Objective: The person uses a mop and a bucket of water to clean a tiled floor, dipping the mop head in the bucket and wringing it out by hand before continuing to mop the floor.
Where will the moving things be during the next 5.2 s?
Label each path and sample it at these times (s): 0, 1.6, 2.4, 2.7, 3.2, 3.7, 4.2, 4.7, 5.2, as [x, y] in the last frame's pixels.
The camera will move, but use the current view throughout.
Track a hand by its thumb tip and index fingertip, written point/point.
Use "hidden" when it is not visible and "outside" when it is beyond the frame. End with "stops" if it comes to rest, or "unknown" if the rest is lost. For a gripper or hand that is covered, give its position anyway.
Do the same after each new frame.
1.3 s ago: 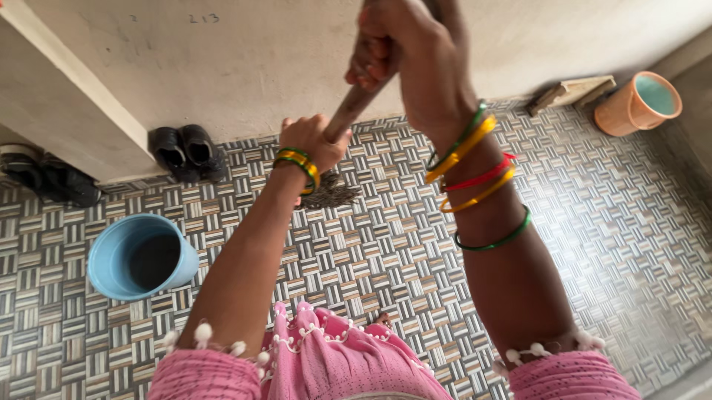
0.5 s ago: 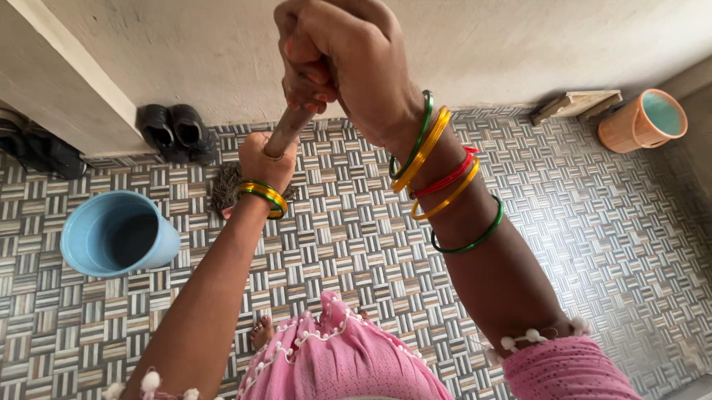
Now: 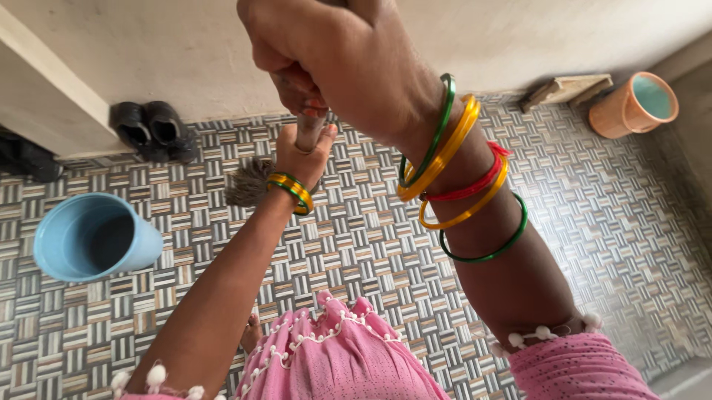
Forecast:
string mop with wooden handle: [307, 136] [300, 116] [143, 139] [201, 177] [230, 156] [220, 144] [187, 152] [211, 119] [320, 130]
left hand: [332, 129]/[327, 140] [325, 136]/[304, 130] [184, 124]/[178, 127] [211, 106]/[198, 99] [278, 105]/[273, 85] [233, 112]/[221, 105] [195, 121]/[156, 84] [267, 102]/[246, 104] [379, 124]/[371, 125]
right hand: [260, 40]/[309, 68] outside/[343, 13] outside [97, 113]/[90, 96] [115, 45]/[129, 42] outside/[76, 34] [49, 92]/[50, 72] [184, 55]/[182, 47] [342, 106]/[350, 109]

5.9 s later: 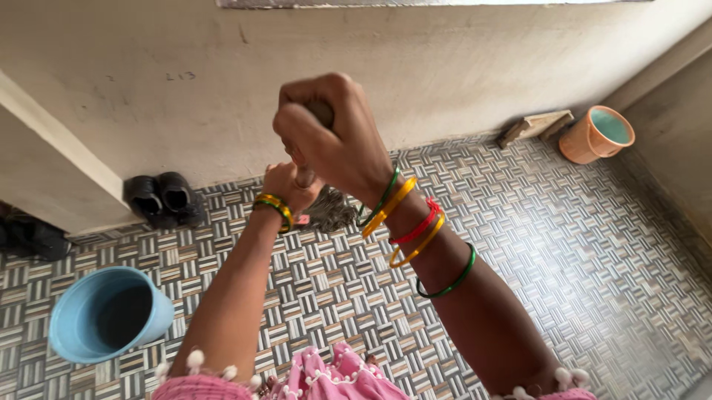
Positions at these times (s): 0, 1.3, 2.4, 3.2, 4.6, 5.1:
string mop with wooden handle: [305, 178] [230, 213] [287, 231] [364, 202] [364, 201] [427, 201]
left hand: [322, 180]/[310, 181] [255, 197]/[252, 208] [290, 203]/[291, 220] [386, 206]/[379, 204] [376, 211]/[370, 219] [425, 208]/[414, 206]
right hand: [288, 112]/[295, 141] [179, 164]/[194, 190] [324, 253]/[322, 248] [415, 212]/[418, 216] [414, 230]/[415, 205] [459, 228]/[465, 231]

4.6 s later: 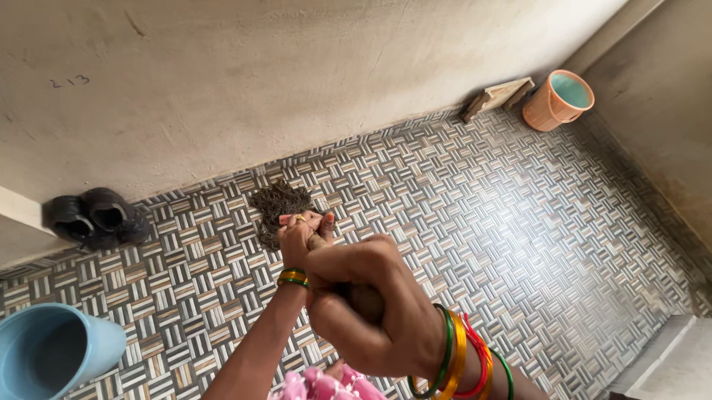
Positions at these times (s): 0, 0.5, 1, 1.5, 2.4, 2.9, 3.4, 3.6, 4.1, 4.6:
string mop with wooden handle: [298, 222] [376, 205] [393, 190] [393, 162] [416, 155] [422, 129] [417, 161] [417, 164] [429, 130] [424, 143]
left hand: [327, 218]/[323, 226] [383, 203]/[372, 202] [394, 195]/[387, 196] [396, 188]/[388, 171] [431, 167]/[410, 186] [405, 184]/[400, 147] [431, 184]/[425, 175] [426, 194]/[416, 194] [371, 189]/[369, 160] [416, 161]/[417, 159]
right hand: [326, 289]/[319, 262] [399, 251]/[407, 253] [410, 231]/[425, 237] [385, 186]/[392, 190] [465, 110]/[451, 142] [418, 155]/[411, 163] [418, 155]/[417, 164] [413, 169]/[408, 176] [405, 143]/[401, 155] [402, 147]/[400, 151]

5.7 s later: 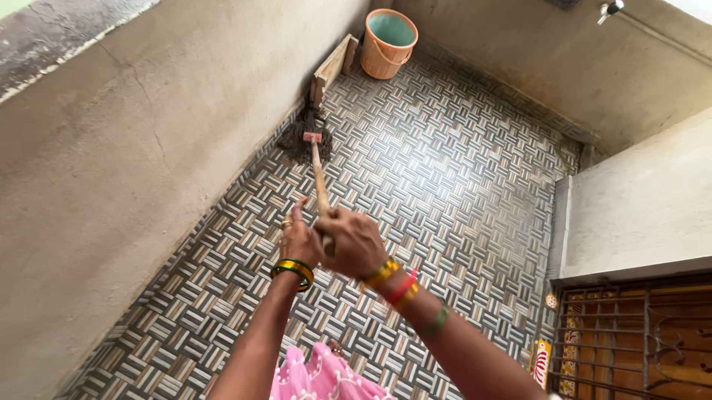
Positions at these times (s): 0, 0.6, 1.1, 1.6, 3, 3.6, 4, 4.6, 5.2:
string mop with wooden handle: [320, 187] [333, 171] [318, 205] [311, 178] [281, 202] [319, 181] [313, 213] [317, 229] [336, 179]
left hand: [317, 221]/[304, 200] [334, 235]/[309, 203] [351, 221]/[333, 204] [303, 256]/[277, 224] [284, 290]/[265, 262] [261, 289]/[256, 274] [305, 272]/[294, 244] [323, 236]/[328, 231] [315, 262]/[294, 229]
right hand: [313, 234]/[320, 232] [334, 221]/[336, 215] [335, 272]/[334, 264] [303, 219]/[306, 218] [273, 248]/[276, 247] [326, 230]/[329, 227] [304, 294]/[321, 279] [299, 311]/[305, 310] [323, 217]/[328, 226]

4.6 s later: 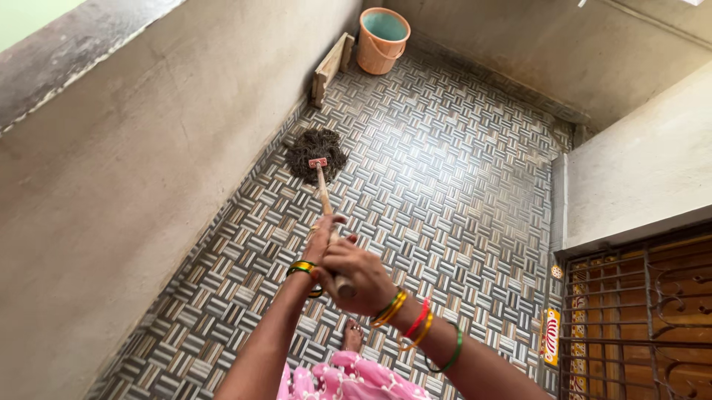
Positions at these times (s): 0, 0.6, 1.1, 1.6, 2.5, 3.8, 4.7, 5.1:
string mop with wooden handle: [326, 206] [342, 156] [357, 173] [355, 146] [358, 110] [361, 70] [363, 72] [367, 77]
left hand: [330, 216]/[334, 212] [325, 239]/[302, 210] [370, 200]/[364, 175] [359, 186]/[356, 161] [345, 164]/[338, 148] [337, 148]/[329, 136] [346, 146]/[326, 122] [349, 146]/[334, 127]
right hand: [317, 274]/[322, 274] [331, 192]/[337, 201] [349, 203]/[366, 200] [367, 172]/[366, 176] [364, 161]/[363, 160] [364, 103]/[365, 104] [358, 106]/[358, 103] [367, 110]/[369, 112]

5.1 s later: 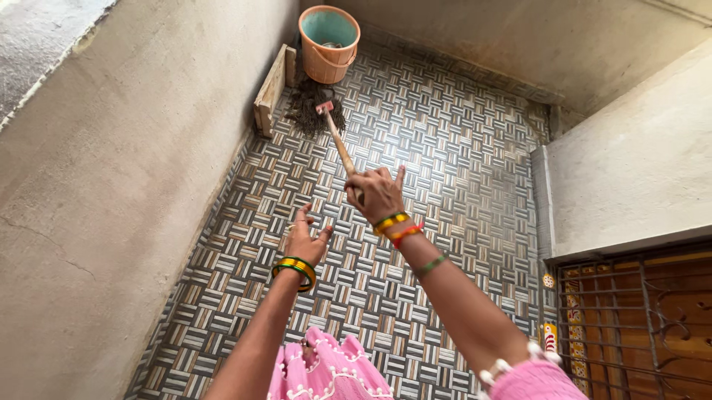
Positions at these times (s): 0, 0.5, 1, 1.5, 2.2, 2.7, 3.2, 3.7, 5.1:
string mop with wooden handle: [340, 148] [341, 195] [348, 155] [357, 151] [371, 188] [381, 142] [386, 156] [387, 189] [414, 193]
left hand: [331, 230]/[309, 206] [357, 210]/[342, 186] [331, 236]/[305, 202] [339, 235]/[315, 202] [365, 211]/[363, 191] [359, 231]/[341, 204] [362, 226]/[342, 194] [376, 218]/[381, 188] [403, 232]/[404, 199]
right hand: [346, 189]/[349, 189] [329, 244]/[336, 237] [343, 208]/[341, 205] [351, 200]/[354, 198] [358, 236]/[362, 230] [360, 175]/[366, 183] [369, 188]/[375, 194] [369, 234]/[372, 230] [399, 247]/[411, 246]

